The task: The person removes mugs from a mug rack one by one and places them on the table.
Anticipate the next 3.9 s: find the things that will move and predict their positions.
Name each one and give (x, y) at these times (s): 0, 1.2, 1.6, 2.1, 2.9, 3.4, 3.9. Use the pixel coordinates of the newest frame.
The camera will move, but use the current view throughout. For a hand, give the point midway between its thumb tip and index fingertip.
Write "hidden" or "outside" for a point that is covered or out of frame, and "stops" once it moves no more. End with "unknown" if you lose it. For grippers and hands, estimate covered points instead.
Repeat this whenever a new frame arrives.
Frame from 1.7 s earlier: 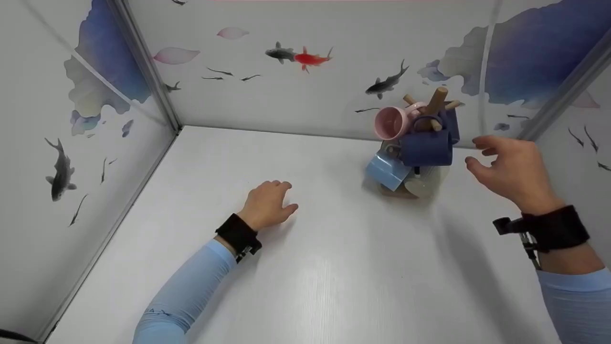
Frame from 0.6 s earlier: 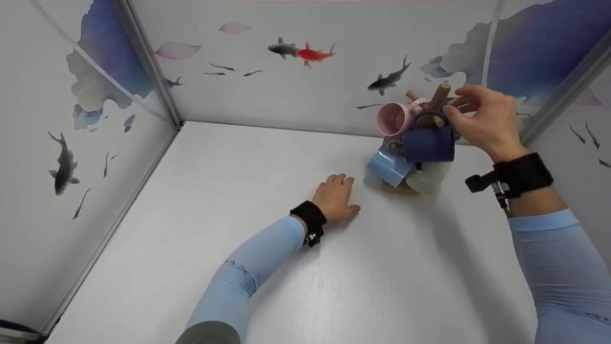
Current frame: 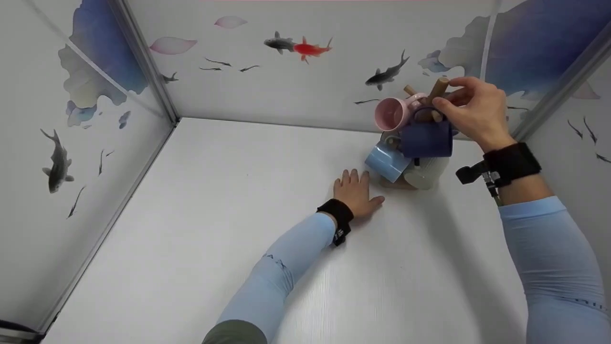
wooden mug rack: (420, 132) (420, 133) (419, 133) (419, 134) (398, 138) (377, 141) (351, 146)
dark blue mug: (426, 140) (426, 140) (426, 140) (426, 142) (404, 146) (382, 148) (356, 155)
cream mug with black handle: (426, 173) (426, 173) (426, 173) (425, 175) (407, 179) (387, 183) (366, 187)
left hand: (378, 186) (397, 198) (395, 198) (386, 198) (363, 196) (346, 195) (333, 185)
right hand: (445, 93) (430, 97) (436, 100) (444, 96) (424, 99) (401, 102) (369, 105)

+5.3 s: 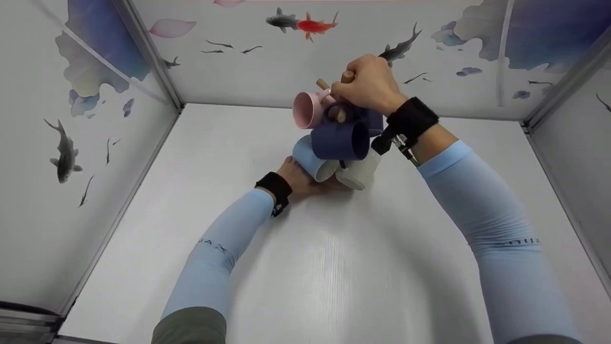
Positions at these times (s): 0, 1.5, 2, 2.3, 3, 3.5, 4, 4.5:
dark blue mug: (340, 140) (340, 140) (340, 140) (341, 140) (345, 140) (351, 144) (358, 144) (360, 145)
cream mug with black handle: (358, 172) (345, 178) stops
left hand: (323, 178) (319, 188) (319, 192) (321, 186) (321, 188) (319, 192) (317, 204) (322, 205)
right hand: (353, 89) (368, 130) (363, 151) (351, 148) (354, 143) (361, 142) (368, 138) (369, 140)

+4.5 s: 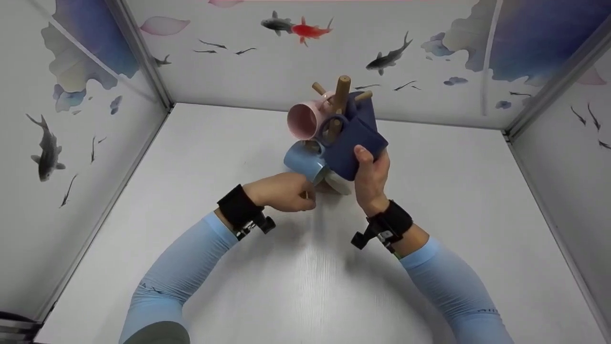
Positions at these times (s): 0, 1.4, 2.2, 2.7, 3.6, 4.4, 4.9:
dark blue mug: (354, 148) (357, 164) (348, 176) (344, 184) (338, 194) (335, 197) (332, 198)
left hand: (315, 208) (319, 147) (324, 163) (321, 179) (313, 194) (308, 200) (306, 200)
right hand: (363, 144) (360, 159) (342, 172) (339, 179) (334, 192) (332, 197) (328, 199)

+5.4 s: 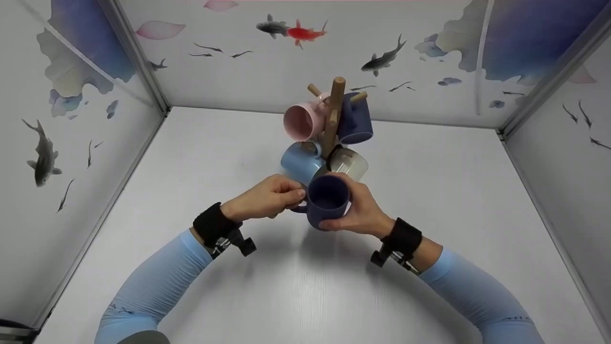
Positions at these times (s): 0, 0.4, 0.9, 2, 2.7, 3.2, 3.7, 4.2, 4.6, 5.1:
dark blue mug: (327, 201) (323, 202) (316, 197) (294, 183) (274, 187) (265, 192) (263, 195) (259, 201) stops
left hand: (303, 202) (300, 203) (294, 199) (276, 194) (263, 201) (261, 206) (260, 211) (257, 216) stops
right hand: (325, 201) (327, 201) (331, 199) (336, 198) (334, 199) (338, 197) (339, 197) (342, 195) stops

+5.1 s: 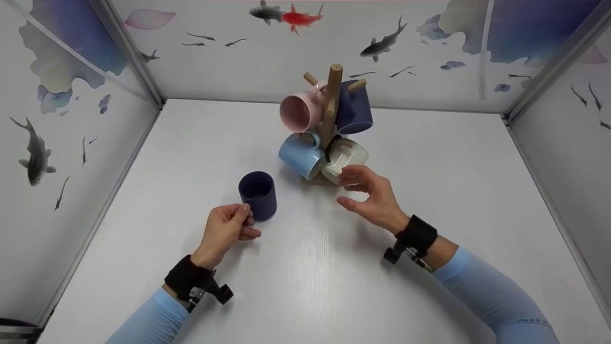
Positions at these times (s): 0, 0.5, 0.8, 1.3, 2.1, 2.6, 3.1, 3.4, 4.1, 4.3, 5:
left hand: (257, 214) (257, 214) (258, 216) (256, 215) (255, 217) (252, 216) (248, 213) (248, 208) (268, 199) (276, 199) (295, 205)
right hand: (344, 187) (344, 186) (344, 186) (344, 184) (347, 181) (350, 180) (352, 179) (356, 176) (362, 172) (364, 171) (366, 169)

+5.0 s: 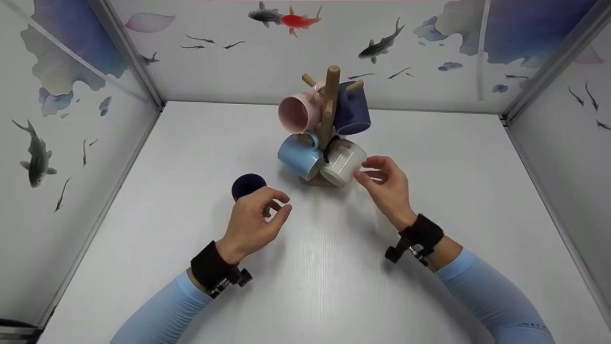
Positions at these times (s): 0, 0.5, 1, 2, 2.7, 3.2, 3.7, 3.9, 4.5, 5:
left hand: (294, 205) (301, 225) (304, 230) (304, 232) (304, 236) (304, 239) (304, 240) (305, 240) (307, 237) (306, 235)
right hand: (365, 169) (367, 167) (367, 165) (360, 161) (347, 158) (346, 154) (350, 152) (349, 151) (354, 152) (356, 152)

